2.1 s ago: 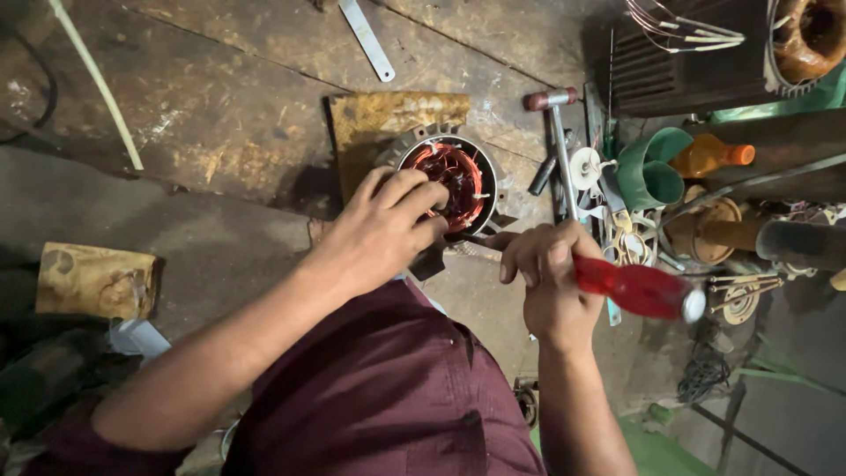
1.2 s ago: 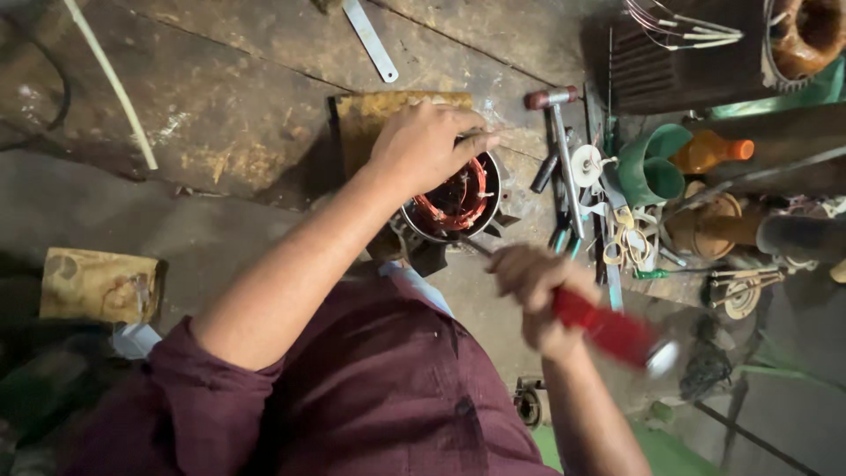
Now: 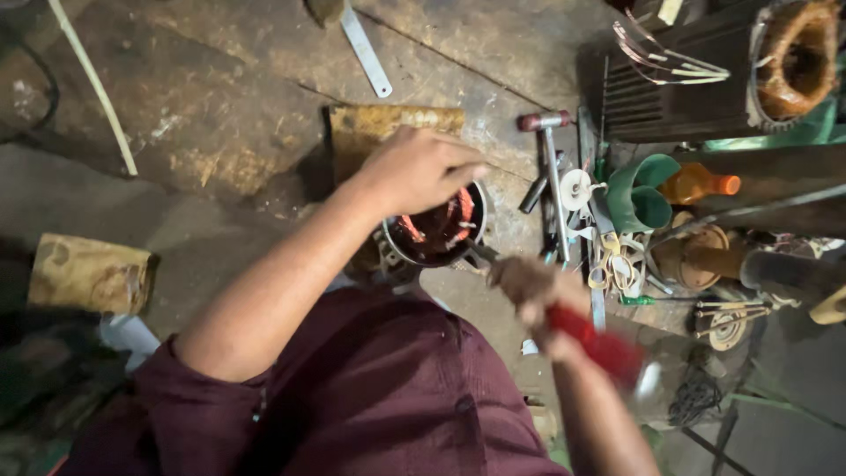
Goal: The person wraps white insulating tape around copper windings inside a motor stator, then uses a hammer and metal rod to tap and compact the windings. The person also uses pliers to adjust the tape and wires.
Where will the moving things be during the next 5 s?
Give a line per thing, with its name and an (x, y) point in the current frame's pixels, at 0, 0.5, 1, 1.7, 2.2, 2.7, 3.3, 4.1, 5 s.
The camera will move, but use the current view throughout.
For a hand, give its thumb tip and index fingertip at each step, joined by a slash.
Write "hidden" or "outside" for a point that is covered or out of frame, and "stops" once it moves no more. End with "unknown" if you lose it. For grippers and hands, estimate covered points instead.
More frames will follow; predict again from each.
large red-handled screwdriver: (545, 312) (549, 297) (693, 283) (573, 183) (571, 75) (602, 220) (581, 129) (573, 153) (573, 188)
small motor stator with red copper windings: (434, 217) (448, 215) (455, 204) (454, 198) (445, 207) (456, 200) (458, 197) stops
left hand: (488, 175)/(487, 169) (513, 179)/(504, 173) (453, 193)/(445, 148) (444, 205)/(435, 163) (434, 209)/(430, 174) (444, 208)/(428, 180) (449, 203)/(430, 187) (451, 201)/(425, 177) (449, 198)/(427, 168)
right hand: (523, 322)/(519, 316) (538, 287)/(528, 295) (789, 339)/(697, 277) (612, 207)/(556, 181) (659, 17)/(600, 59) (671, 262)/(611, 223) (675, 139)/(589, 144) (655, 197)/(564, 159) (638, 181)/(555, 161)

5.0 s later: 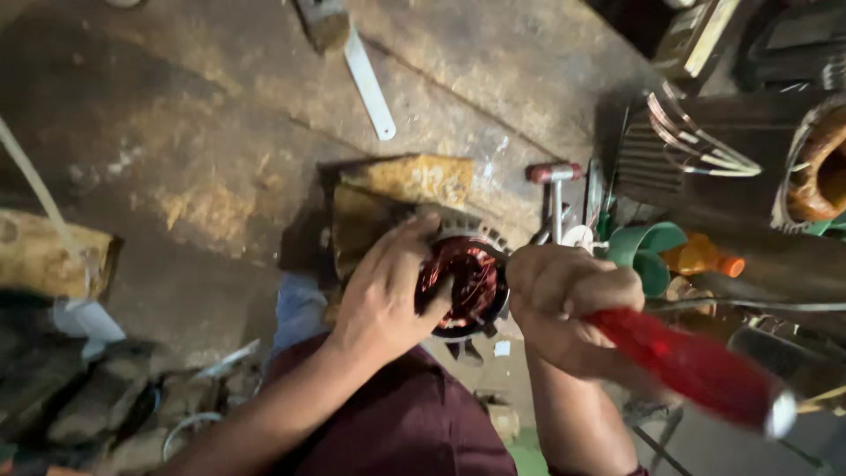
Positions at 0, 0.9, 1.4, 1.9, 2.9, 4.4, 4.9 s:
large red-handled screwdriver: (592, 317) (491, 364) (613, 338) (565, 362) (551, 269) (506, 250) (506, 250)
left hand: (449, 277)/(430, 249) (445, 281)/(432, 241) (439, 275)/(445, 243) (438, 277)/(440, 248) (464, 285)/(437, 251) (481, 176)/(478, 137) (552, 170)/(576, 147)
right hand: (669, 337)/(575, 274) (469, 308)/(505, 303) (672, 427)/(607, 328) (615, 377)/(562, 327) (544, 245)/(557, 230) (588, 419)/(577, 357) (456, 404)/(429, 371)

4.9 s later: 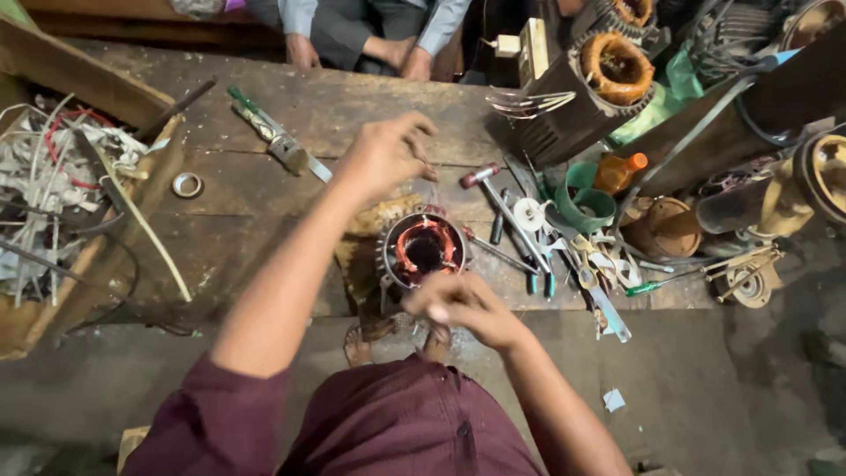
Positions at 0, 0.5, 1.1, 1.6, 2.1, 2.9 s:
left hand: (423, 147)/(427, 129) (424, 237)/(408, 211) (346, 206)/(333, 191) (415, 154)/(427, 136) (463, 178)/(462, 177) (404, 277)/(401, 272)
right hand: (445, 316)/(425, 312) (496, 336)/(488, 320) (555, 345)/(548, 309) (629, 434)/(602, 442) (580, 313)/(577, 300) (465, 277)/(463, 246)

